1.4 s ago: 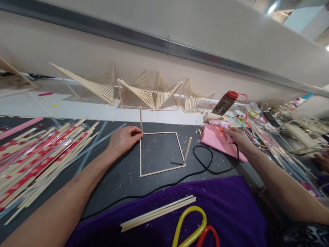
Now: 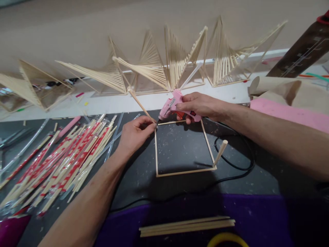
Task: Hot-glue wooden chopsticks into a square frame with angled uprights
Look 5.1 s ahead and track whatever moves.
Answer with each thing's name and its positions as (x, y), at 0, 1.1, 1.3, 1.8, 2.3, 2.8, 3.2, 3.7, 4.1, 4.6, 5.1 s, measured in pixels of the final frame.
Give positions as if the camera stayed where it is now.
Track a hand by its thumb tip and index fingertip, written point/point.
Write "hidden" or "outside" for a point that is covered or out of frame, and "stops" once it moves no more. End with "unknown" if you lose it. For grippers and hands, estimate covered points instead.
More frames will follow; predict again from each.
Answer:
pink hot glue gun: (175, 104) (174, 104) (173, 104) (173, 103) (173, 104) (177, 102) (173, 104) (183, 100) (284, 72) (290, 108) (264, 110)
right hand: (173, 109)/(175, 113) (173, 111)/(180, 117) (173, 111)/(179, 117) (173, 111)/(180, 116) (172, 110)/(180, 115) (177, 110)/(185, 114) (174, 111)/(180, 115) (184, 106)/(187, 112) (283, 81)/(276, 89) (294, 111)/(302, 116) (185, 114)/(182, 113)

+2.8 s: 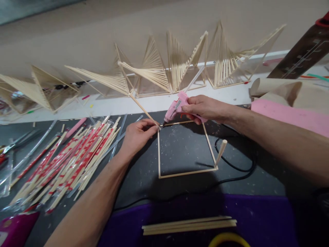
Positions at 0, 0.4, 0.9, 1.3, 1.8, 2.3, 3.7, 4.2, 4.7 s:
pink hot glue gun: (179, 104) (175, 106) (185, 102) (283, 74) (291, 109) (264, 111) stops
left hand: (158, 128)/(159, 127) (158, 128)/(159, 127) (159, 127)/(159, 126) (158, 126)/(158, 125) (158, 127)/(160, 126) (159, 128)/(160, 127) (158, 135)/(157, 129) (161, 139)/(155, 145) (160, 138)/(156, 145)
right hand: (179, 111)/(187, 115) (176, 112)/(182, 116) (186, 107)/(189, 113) (282, 82)/(276, 90) (296, 112)/(305, 117) (187, 115)/(184, 114) (174, 124)/(172, 127) stops

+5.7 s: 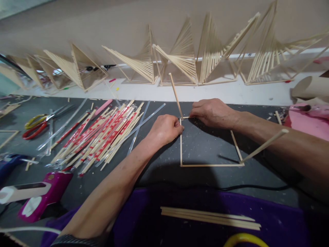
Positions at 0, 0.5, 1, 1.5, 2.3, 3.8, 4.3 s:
left hand: (181, 128)/(177, 133) (182, 128)/(177, 133) (177, 119)/(178, 117) (176, 119)/(180, 118) (177, 120)/(180, 119) (180, 121)/(183, 122) (180, 118)/(185, 118)
right hand: (196, 116)/(193, 120) (197, 116)/(193, 119) (223, 102)/(216, 104) (229, 108)/(223, 110) (222, 114)/(220, 115) (228, 118)/(226, 120) (232, 121)/(230, 124)

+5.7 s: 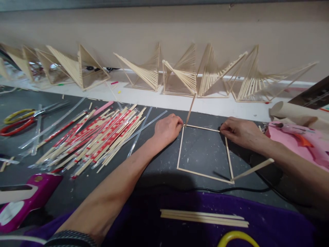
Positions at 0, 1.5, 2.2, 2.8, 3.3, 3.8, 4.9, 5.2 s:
square chopstick frame with uprights: (205, 152) (205, 146) (200, 144) (202, 145) (205, 145) (205, 145) (205, 142) (205, 142)
left hand: (181, 124)/(181, 125) (179, 119)/(182, 115) (179, 118)/(179, 113) (177, 119)/(180, 115) (176, 120)/(178, 114) unknown
right hand: (226, 132)/(223, 133) (221, 125)/(219, 127) (242, 127)/(237, 128) (223, 127)/(218, 124) (220, 125)/(217, 126) (224, 123)/(222, 122) (196, 236)/(193, 233) outside

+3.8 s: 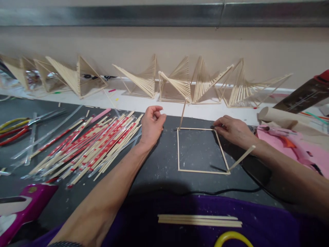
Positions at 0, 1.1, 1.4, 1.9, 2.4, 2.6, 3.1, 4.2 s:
right hand: (217, 128)/(216, 127) (192, 237)/(189, 235) outside outside (241, 176)/(238, 172) (235, 173)/(232, 170) (233, 170)/(231, 169) (254, 230)/(251, 221)

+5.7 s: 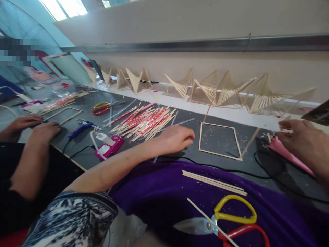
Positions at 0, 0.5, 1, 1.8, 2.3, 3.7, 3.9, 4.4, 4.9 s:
left hand: (191, 140)/(194, 139) (173, 140)/(175, 132) (170, 123)/(171, 118) (168, 112)/(169, 112) (174, 112)/(173, 109) (202, 121)/(203, 120) (200, 122)/(200, 121) (211, 151)/(209, 151) (209, 146)/(204, 149)
right hand: (278, 131)/(281, 127) (266, 141)/(272, 138) unknown

